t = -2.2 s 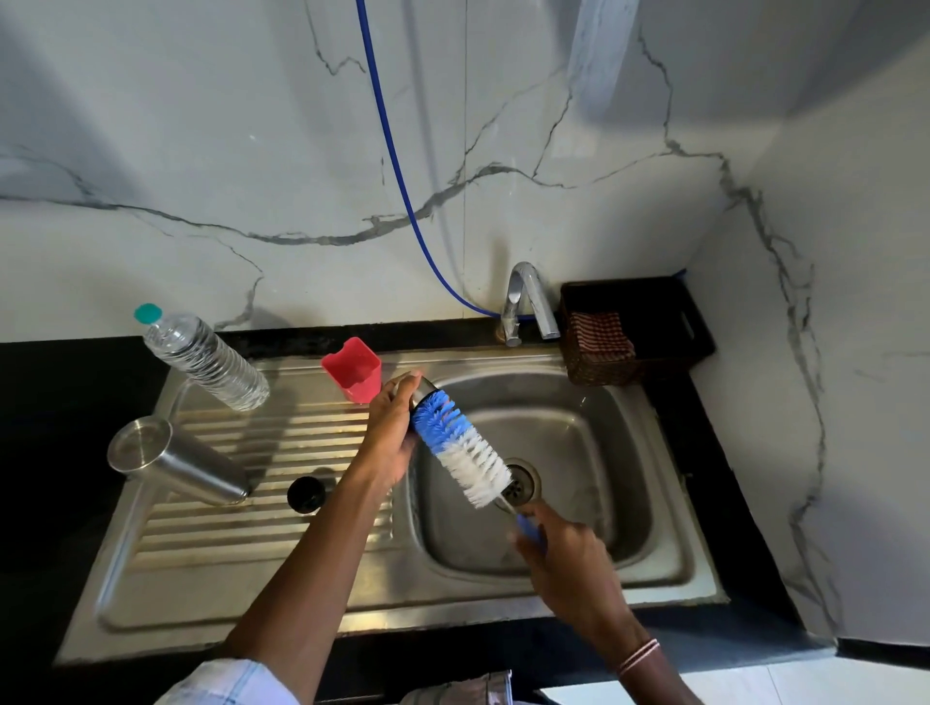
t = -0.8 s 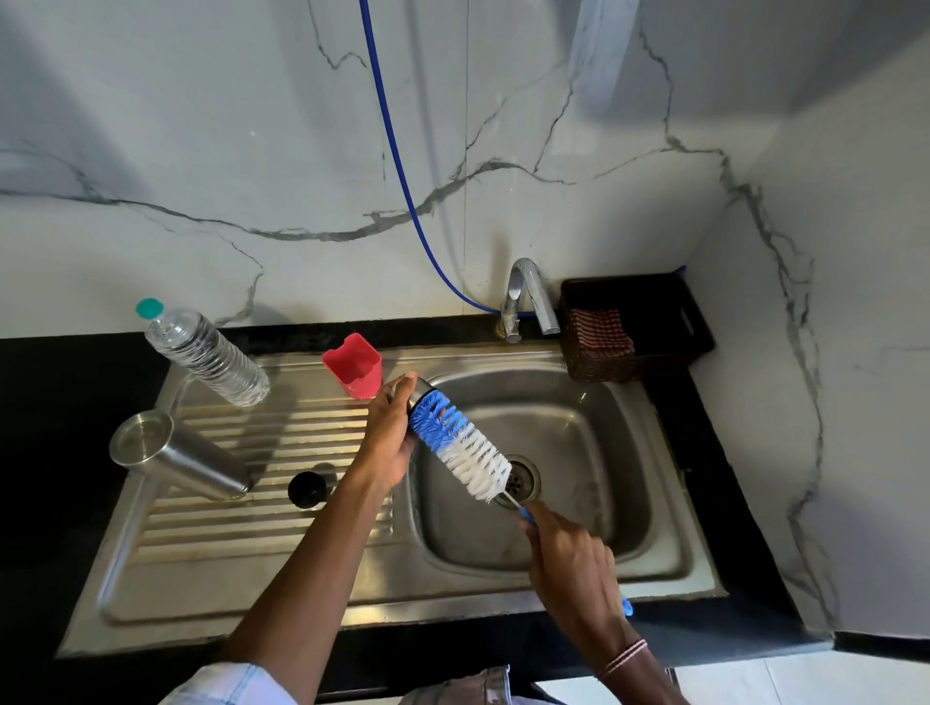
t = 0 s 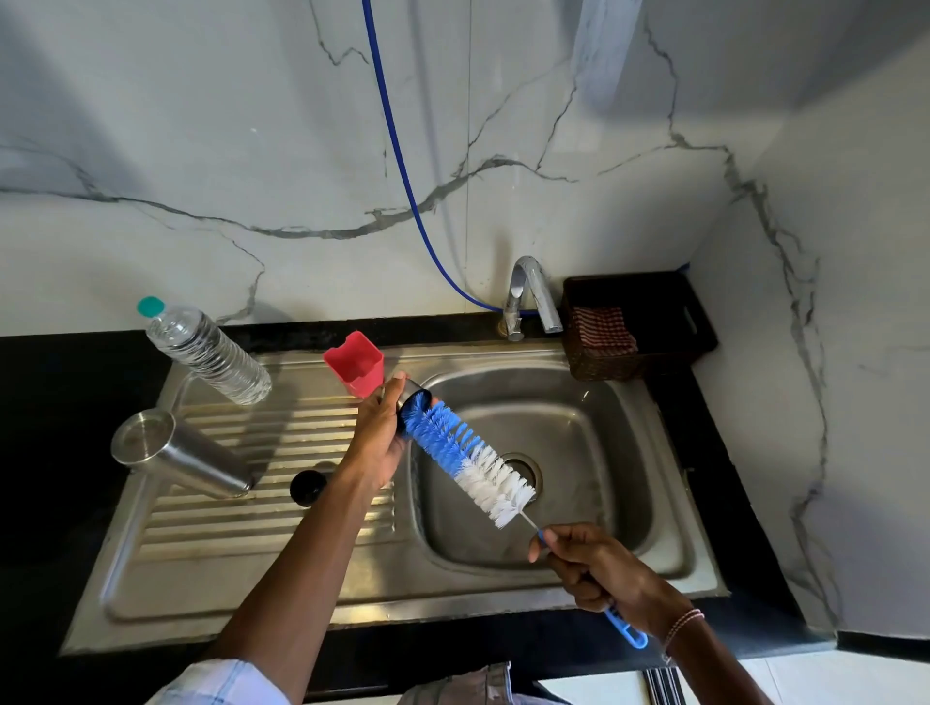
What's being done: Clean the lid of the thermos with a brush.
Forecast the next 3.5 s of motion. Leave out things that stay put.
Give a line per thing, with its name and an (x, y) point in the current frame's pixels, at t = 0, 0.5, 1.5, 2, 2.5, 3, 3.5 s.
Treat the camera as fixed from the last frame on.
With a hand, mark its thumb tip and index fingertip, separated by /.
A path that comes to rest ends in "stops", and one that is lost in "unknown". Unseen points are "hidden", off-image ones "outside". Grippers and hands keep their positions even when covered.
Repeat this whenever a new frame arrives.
blue and white bottle brush: (498, 491) (531, 472) (501, 466) (491, 457) (470, 459) (458, 449) (465, 443)
steel thermos lid: (407, 401) (398, 408) (383, 414) (365, 413) (357, 440) (337, 429) (366, 431)
left hand: (407, 377)/(414, 383) (381, 380)/(392, 399) (370, 400)/(384, 406) (377, 426)/(354, 391) (373, 459)/(347, 436) (346, 449)/(326, 413) (358, 439)/(354, 403)
right hand: (541, 534)/(528, 558) (584, 508)/(575, 506) (539, 518)/(544, 496) (523, 510)/(529, 492) (503, 510)/(510, 494) (493, 501)/(498, 487) (498, 493)/(504, 480)

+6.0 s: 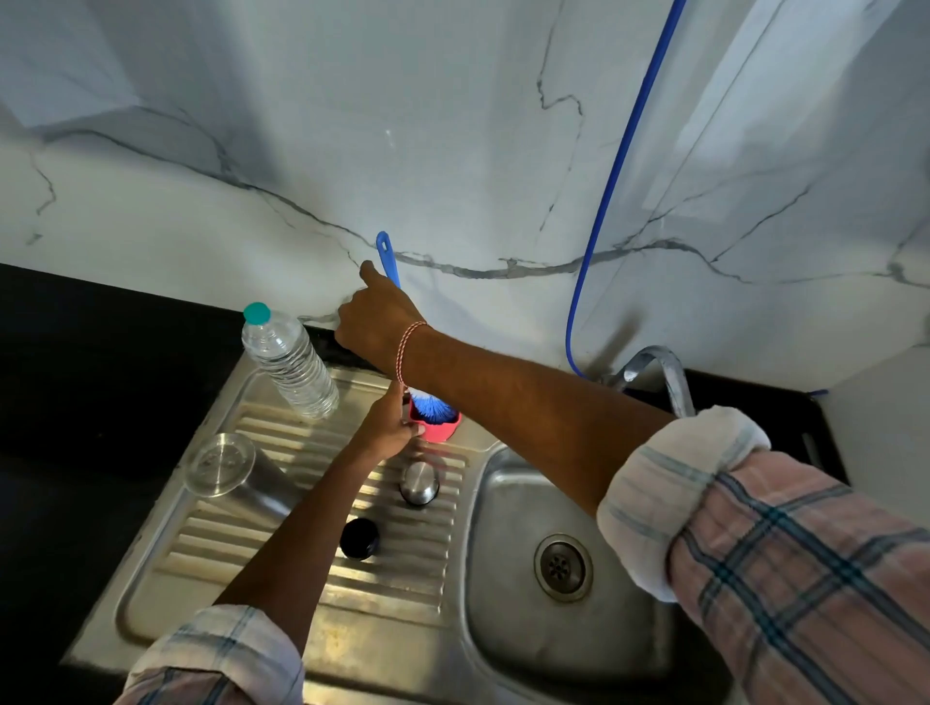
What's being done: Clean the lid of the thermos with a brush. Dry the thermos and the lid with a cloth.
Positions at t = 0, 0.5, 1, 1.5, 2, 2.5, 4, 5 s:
red checkered cloth: (716, 440) (716, 440) (716, 440) (716, 440) (709, 436) (702, 432) (588, 569) (429, 578)
left hand: (419, 430)/(410, 389) (419, 435)/(414, 396) (438, 501)/(443, 454) (600, 507)/(586, 445) (697, 509)/(690, 441) (684, 498)/(691, 434) (602, 519)/(607, 504) (297, 495)/(263, 484)

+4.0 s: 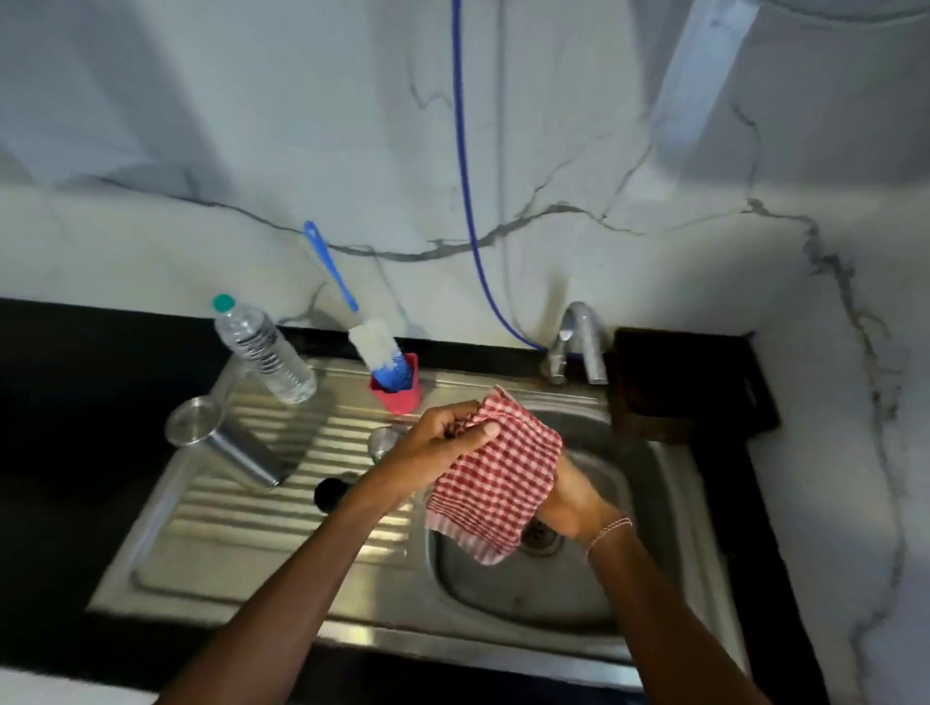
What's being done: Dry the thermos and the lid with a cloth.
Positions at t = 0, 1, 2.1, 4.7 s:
steel thermos body: (227, 442) (227, 442) (281, 426) (463, 476)
red checkered cloth: (494, 474) (368, 498) (416, 491) (564, 413)
left hand: (496, 426)/(506, 418) (249, 426)/(224, 420) (195, 413)/(179, 412) (480, 541)/(471, 454)
right hand: (521, 429)/(490, 439) (372, 488)/(369, 463) (458, 443)/(421, 455) (577, 419)/(571, 384)

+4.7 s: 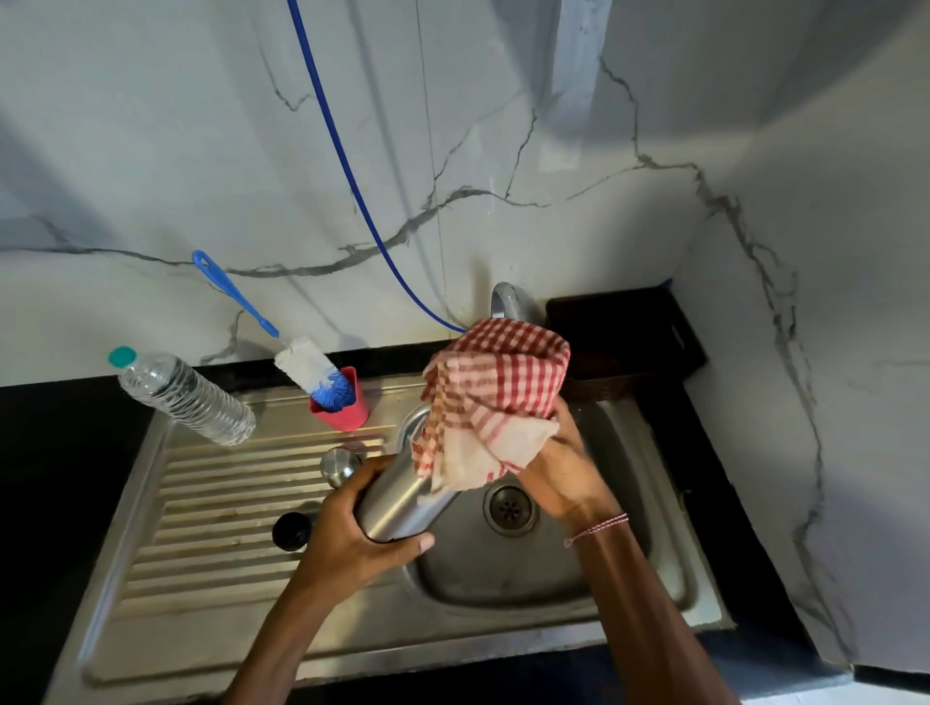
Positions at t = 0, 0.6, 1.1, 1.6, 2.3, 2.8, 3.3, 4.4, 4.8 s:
steel thermos body: (420, 480) (446, 437) (453, 437) (458, 429) (471, 450) (480, 442) (487, 438) (508, 409) (512, 413)
red checkered cloth: (491, 400) (514, 383) (518, 390) (529, 394) (536, 412) (537, 422) (532, 423) (512, 441) (504, 453)
left hand: (434, 546)/(410, 461) (442, 536)/(412, 460) (445, 540)/(424, 456) (425, 487)/(399, 447) (392, 452)/(447, 481) (385, 453)/(439, 467) (400, 467)/(433, 460) (435, 468)/(433, 443) (411, 427)/(437, 447)
right hand: (502, 403)/(495, 369) (494, 380)/(480, 367) (518, 380)/(493, 364) (534, 367)/(514, 349) (542, 387)/(527, 364) (535, 388)/(529, 366) (539, 381)/(529, 359) (524, 399)/(523, 384) (505, 412)/(506, 399)

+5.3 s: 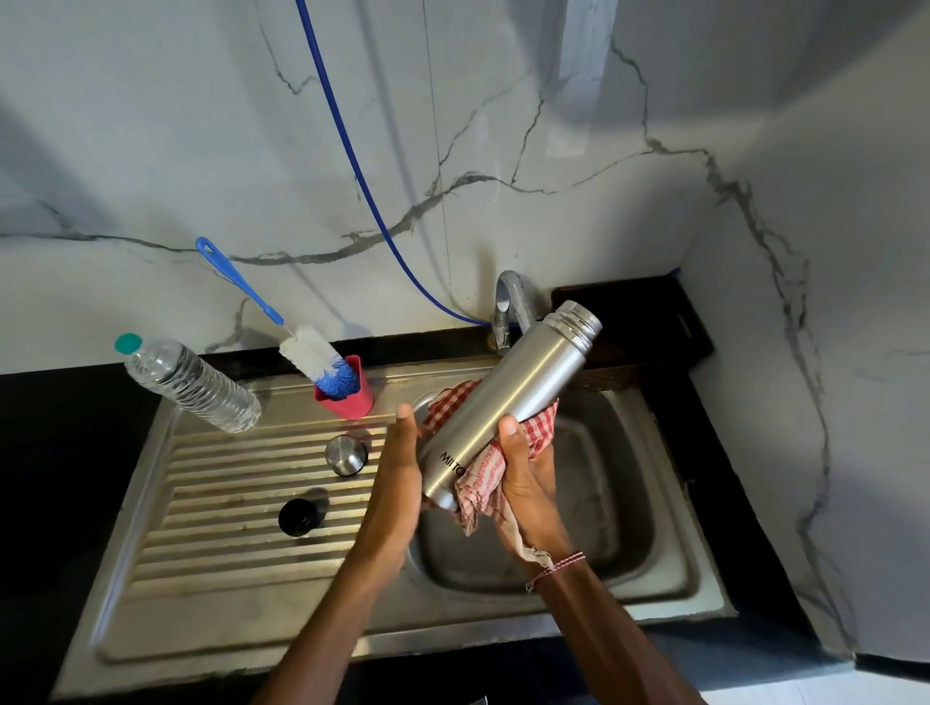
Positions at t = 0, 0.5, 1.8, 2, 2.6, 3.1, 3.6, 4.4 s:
steel thermos body: (506, 403) (502, 398) (464, 485) (455, 479) (449, 499) (440, 484) (429, 481) (423, 472)
red checkered cloth: (496, 452) (494, 454) (476, 553) (485, 554) (488, 584) (525, 541) (512, 547) (518, 536)
left hand: (405, 404)/(442, 415) (409, 422)/(454, 446) (444, 380)/(453, 380) (439, 370)/(441, 368) (418, 358)/(399, 361) (415, 366)/(398, 364) (410, 372)/(390, 356) (402, 374)/(377, 363)
right hand: (495, 411)/(501, 389) (486, 423)/(487, 395) (495, 518)/(446, 501) (497, 536)/(452, 508) (540, 525)/(480, 513) (485, 531)/(472, 492) (461, 544)/(453, 491) (458, 532)/(448, 480)

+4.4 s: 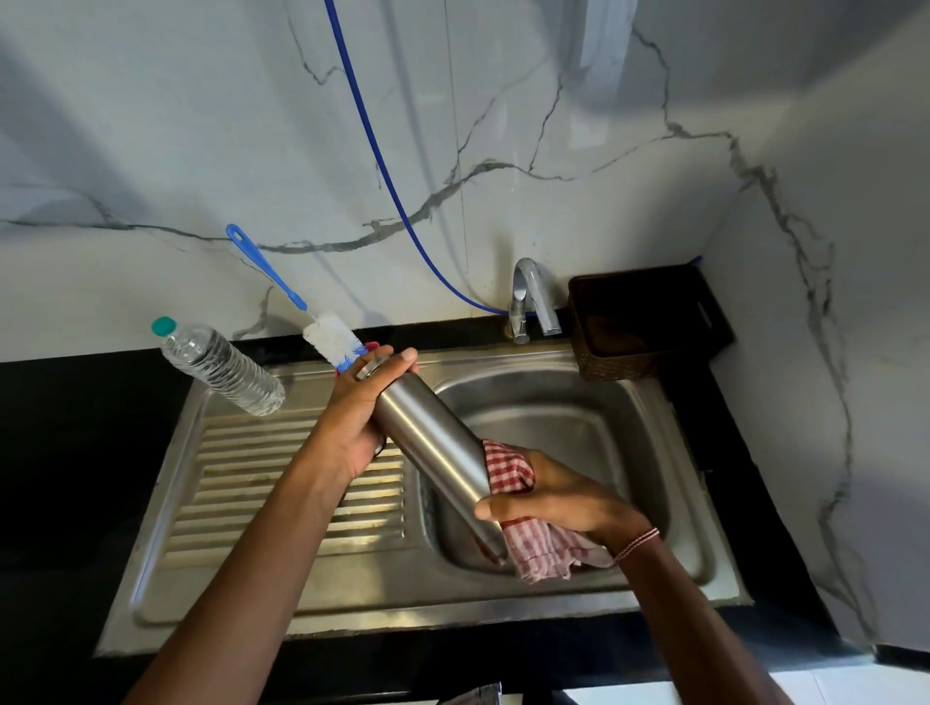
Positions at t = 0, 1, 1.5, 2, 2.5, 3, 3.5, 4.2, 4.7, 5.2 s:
steel thermos body: (439, 449) (433, 414) (422, 412) (452, 451) (454, 495) (403, 473) (272, 443) (211, 439) (242, 429) (252, 431)
red checkered cloth: (530, 512) (506, 481) (471, 462) (452, 439) (473, 463) (412, 453) (315, 450) (382, 472) (384, 473) (374, 473)
left hand: (419, 355)/(396, 345) (387, 325)/(355, 323) (412, 319)/(376, 292) (452, 341)/(417, 309) (463, 365)/(426, 331) (387, 358)/(346, 323) (262, 359)/(222, 359) (193, 378)/(126, 375) (253, 394)/(203, 371) (266, 400)/(226, 376)
right hand: (472, 506)/(464, 458) (486, 457)/(493, 443) (427, 500)/(468, 400) (406, 451)/(448, 345) (420, 450)/(420, 402) (357, 450)/(375, 385) (315, 468)/(313, 440) (358, 451)/(361, 435) (366, 451)/(366, 436) (359, 439)/(368, 432)

